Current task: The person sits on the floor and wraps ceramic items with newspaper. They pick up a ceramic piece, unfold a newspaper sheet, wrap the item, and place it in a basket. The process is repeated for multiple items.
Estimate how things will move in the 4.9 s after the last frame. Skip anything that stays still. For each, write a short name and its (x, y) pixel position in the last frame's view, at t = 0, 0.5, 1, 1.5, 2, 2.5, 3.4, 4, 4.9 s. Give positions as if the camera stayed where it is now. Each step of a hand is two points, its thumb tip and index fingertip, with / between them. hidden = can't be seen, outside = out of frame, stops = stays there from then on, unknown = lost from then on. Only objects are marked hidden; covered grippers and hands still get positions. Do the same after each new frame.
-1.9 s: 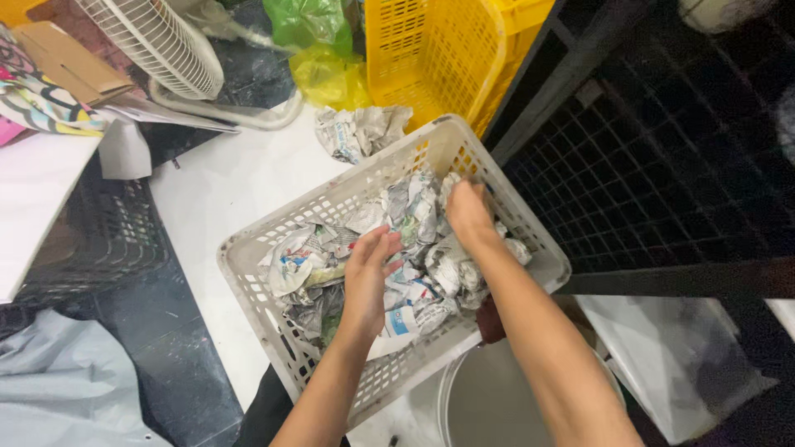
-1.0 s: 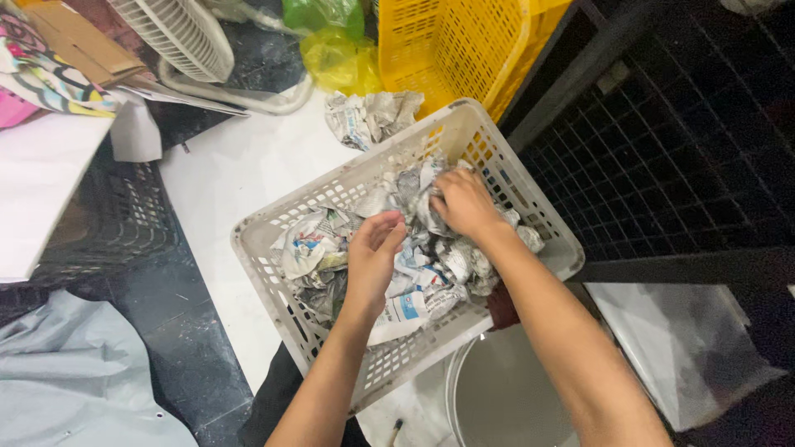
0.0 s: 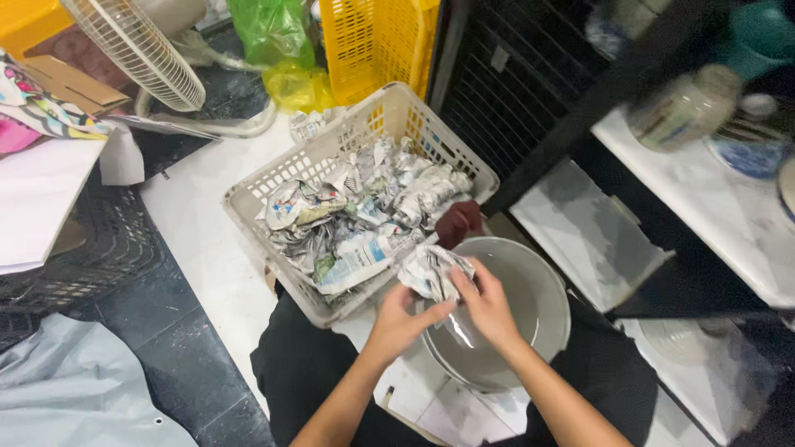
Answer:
printed newspaper sheet: (434, 272) (484, 399) (512, 434) (507, 442) (451, 398) outside (487, 419) (518, 402) (561, 398)
left hand: (445, 306)/(439, 278) (438, 367)/(452, 352) (457, 388)/(467, 365) (445, 360)/(464, 358) (402, 322)/(428, 320) (446, 364)/(473, 348) (390, 325)/(410, 322) (433, 366)/(438, 340) (461, 385)/(482, 350)
right hand: (455, 274)/(447, 266) (506, 382)/(508, 354) (526, 400)/(552, 367) (516, 416)/(522, 405) outside outside/(494, 376) (570, 390)/(565, 362) (579, 404)/(608, 354) (581, 375)/(598, 359)

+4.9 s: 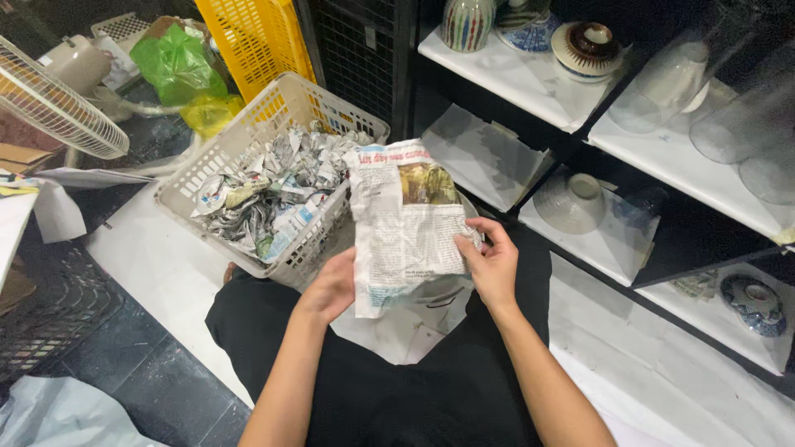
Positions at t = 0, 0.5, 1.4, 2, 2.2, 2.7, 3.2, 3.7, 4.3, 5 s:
printed newspaper sheet: (406, 226) (419, 186) (396, 197) (387, 203) (387, 206) (367, 223) (364, 252) (374, 251) (366, 251) (393, 247)
brown and cream ceramic lid: (588, 48) (588, 48) (581, 41) (552, 27) (495, 87) (392, 243) (380, 276) (381, 283) (375, 283) (395, 279)
left hand: (356, 262)/(381, 245) (405, 223)/(407, 199) (400, 227)/(410, 223) (389, 239)/(398, 225) (381, 242)/(395, 227) (360, 265)/(385, 252) (369, 284)/(376, 269) (371, 294)/(375, 272) (365, 290)/(367, 268) (377, 288)/(385, 274)
right hand: (459, 239)/(468, 223) (472, 183)/(483, 166) (552, 83)/(588, 28) (527, 79)/(560, 39) (487, 138)/(513, 96) (400, 288)/(400, 254) (392, 315)/(381, 281) (432, 255)/(421, 261) (427, 291)/(410, 270) (400, 288)/(397, 281)

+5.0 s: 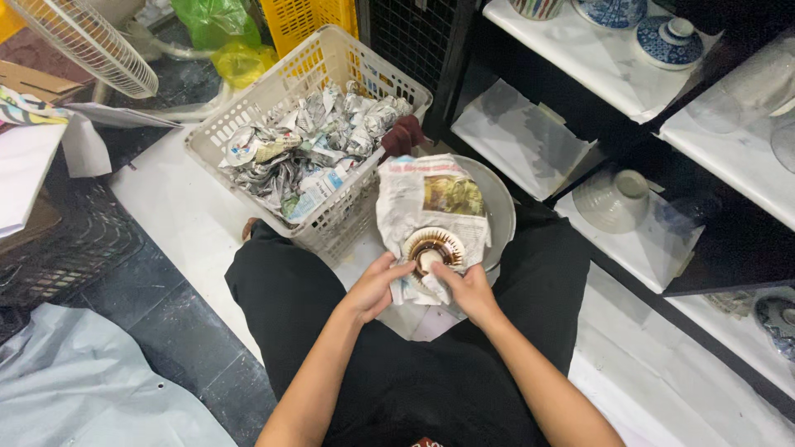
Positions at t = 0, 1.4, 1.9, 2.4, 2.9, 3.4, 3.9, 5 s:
printed newspaper sheet: (431, 221) (423, 226) (419, 244) (421, 252) (423, 261) (432, 259) (426, 251) (434, 279)
left hand: (411, 262)/(418, 248) (420, 259)/(421, 242) (416, 255)/(423, 239) (414, 253)/(423, 246) (425, 278)/(427, 253) (419, 266)/(425, 246) (413, 252)/(414, 231) (428, 258)/(436, 241)
right hand: (433, 264)/(430, 256) (429, 275)/(441, 237) (419, 299)/(428, 259) (424, 280)/(442, 256) (442, 260)/(438, 239) (460, 244)/(452, 241) (482, 244)/(458, 240) (442, 267)/(436, 264)

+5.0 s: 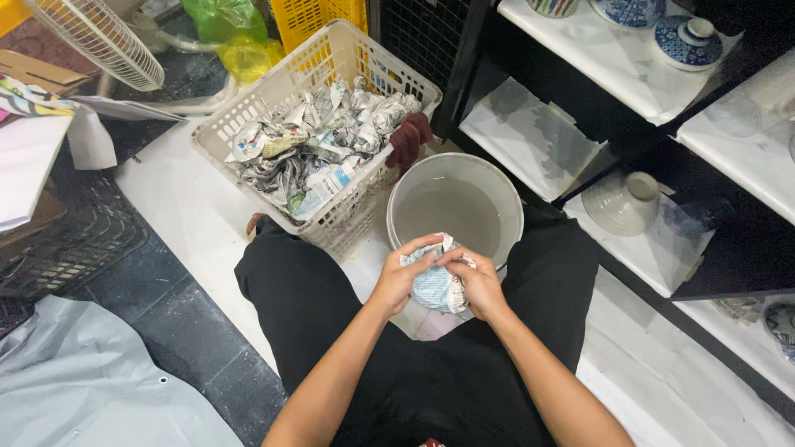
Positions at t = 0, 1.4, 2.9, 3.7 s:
printed newspaper sheet: (439, 278) (371, 176) (357, 119) (364, 132)
left hand: (433, 257)/(441, 240) (372, 148)/(377, 147) (363, 127)/(368, 122) (370, 132)/(362, 120)
right hand: (447, 266)/(440, 263) (376, 135)/(386, 149) (361, 118)/(362, 115) (363, 113)/(358, 112)

